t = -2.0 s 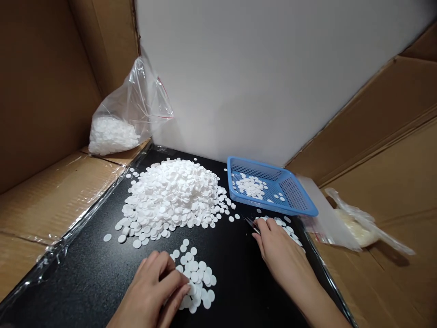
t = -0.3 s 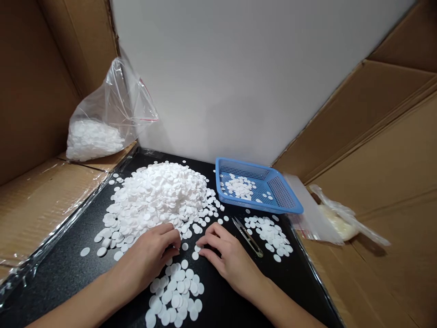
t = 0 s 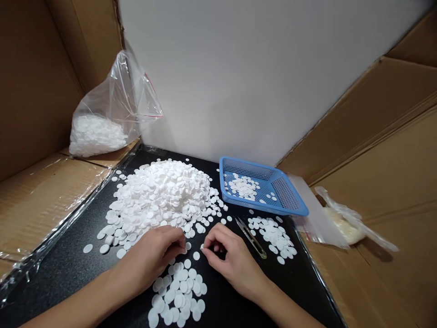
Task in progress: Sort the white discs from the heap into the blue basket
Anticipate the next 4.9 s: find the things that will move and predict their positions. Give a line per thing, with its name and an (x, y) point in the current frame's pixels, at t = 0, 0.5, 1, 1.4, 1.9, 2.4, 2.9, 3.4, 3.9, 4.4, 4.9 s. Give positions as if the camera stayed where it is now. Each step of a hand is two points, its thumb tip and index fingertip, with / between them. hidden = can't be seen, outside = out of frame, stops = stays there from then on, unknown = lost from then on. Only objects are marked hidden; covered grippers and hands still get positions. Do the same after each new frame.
left hand: (176, 245)/(181, 253) (175, 246)/(180, 256) (176, 249)/(174, 255) (175, 253)/(183, 258) (175, 252)/(180, 259) (166, 233)/(175, 238) outside/(180, 263) (173, 281)/(184, 255) (176, 238)/(177, 249) (169, 238)/(178, 245) (177, 236)/(177, 247)
right hand: (209, 249)/(207, 254) (199, 256)/(194, 258) (200, 250)/(199, 262) (201, 256)/(200, 264) (203, 263)/(202, 264) (204, 265)/(207, 271) (206, 268)/(194, 245) (192, 245)/(188, 243) (200, 246)/(203, 250) (193, 244)/(195, 247) (195, 245)/(193, 252)

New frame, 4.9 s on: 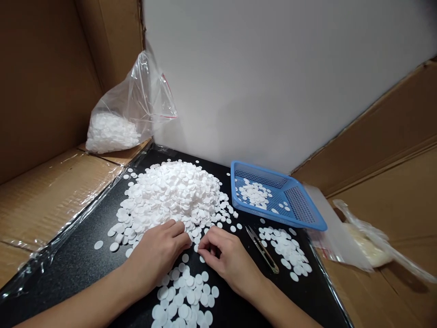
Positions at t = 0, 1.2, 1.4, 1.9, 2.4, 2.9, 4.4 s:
left hand: (186, 238)/(185, 249) (180, 253)/(186, 263) (178, 254)/(182, 266) (170, 262)/(174, 276) (171, 250)/(176, 255) (183, 265)/(181, 269) (155, 288)/(170, 298)
right hand: (204, 249)/(202, 256) (202, 257)/(202, 260) (196, 262)/(199, 268) (196, 244)/(195, 250) (195, 253)/(194, 260) (180, 268)/(193, 272) (222, 296)/(210, 263)

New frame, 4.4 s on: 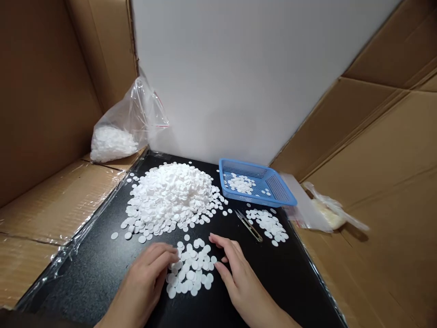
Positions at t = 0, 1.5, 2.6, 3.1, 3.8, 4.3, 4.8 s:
left hand: (166, 261)/(179, 266) (187, 226)/(185, 232) (180, 216)/(179, 229) (172, 224)/(179, 228) (176, 222)/(177, 230) (178, 244)/(176, 249) (171, 227)/(175, 232)
right hand: (219, 262)/(208, 239) (188, 228)/(192, 234) (193, 219)/(199, 228) (194, 232)/(191, 239) (191, 225)/(191, 227) (199, 237)/(200, 242) (194, 239)/(191, 239)

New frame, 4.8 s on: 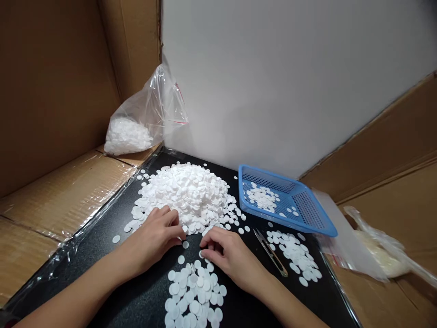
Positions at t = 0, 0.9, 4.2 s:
left hand: (178, 235)/(182, 242) (184, 235)/(186, 242) outside
right hand: (202, 253)/(200, 253) (206, 237)/(205, 241) (205, 249)/(205, 250)

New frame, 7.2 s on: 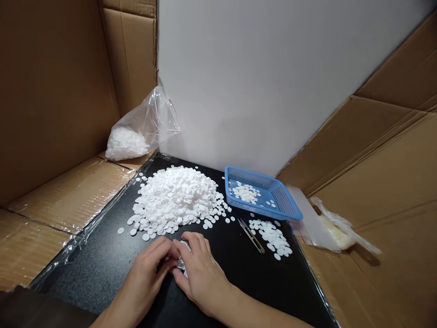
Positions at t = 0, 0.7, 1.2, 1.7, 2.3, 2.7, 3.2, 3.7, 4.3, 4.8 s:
large handful of white discs: (183, 258) (187, 257) (243, 179) (244, 191) stops
small handful of white discs: hidden hidden (200, 254) (200, 254) (205, 257) (203, 259) (219, 263) (218, 267) (252, 185) hidden
left hand: (174, 256)/(175, 267) (165, 251)/(167, 262) (169, 251)/(169, 257) (173, 256)/(175, 259) (196, 260)/(201, 269) (189, 262)/(194, 271) (155, 252)/(157, 260) (168, 220)/(176, 204) (185, 218)/(195, 206) (189, 235)/(194, 233)
right hand: (170, 270)/(170, 246) (168, 256)/(173, 259) (230, 167)/(231, 175) (230, 192)/(228, 198) (195, 278)/(193, 251) (204, 258)/(197, 262) (220, 268)/(213, 275) (229, 277)/(215, 278) (249, 187)/(245, 190) (217, 262)/(215, 257)

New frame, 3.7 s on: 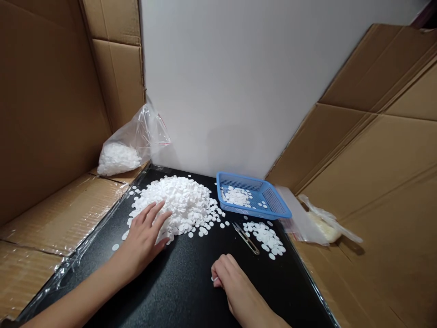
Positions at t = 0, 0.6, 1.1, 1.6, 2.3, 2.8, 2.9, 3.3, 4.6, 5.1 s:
small handful of white discs: (216, 275) (243, 190) hidden hidden hidden hidden hidden hidden hidden hidden
left hand: (164, 231)/(172, 215) (182, 228)/(191, 215) (187, 245)/(192, 243) (180, 249)/(190, 248) (178, 280)/(185, 273) (180, 267)/(182, 277) (180, 268)/(184, 278) (173, 259)/(176, 257) (170, 263)/(173, 261) (168, 275)/(171, 278)
right hand: (228, 284)/(215, 286) (240, 192)/(237, 195) (216, 270)/(214, 264) (202, 252)/(204, 257) (191, 270)/(195, 268) (196, 254)/(198, 257) (199, 260)/(201, 261) (195, 252)/(192, 250) (192, 265)/(190, 267) (191, 259)/(192, 266)

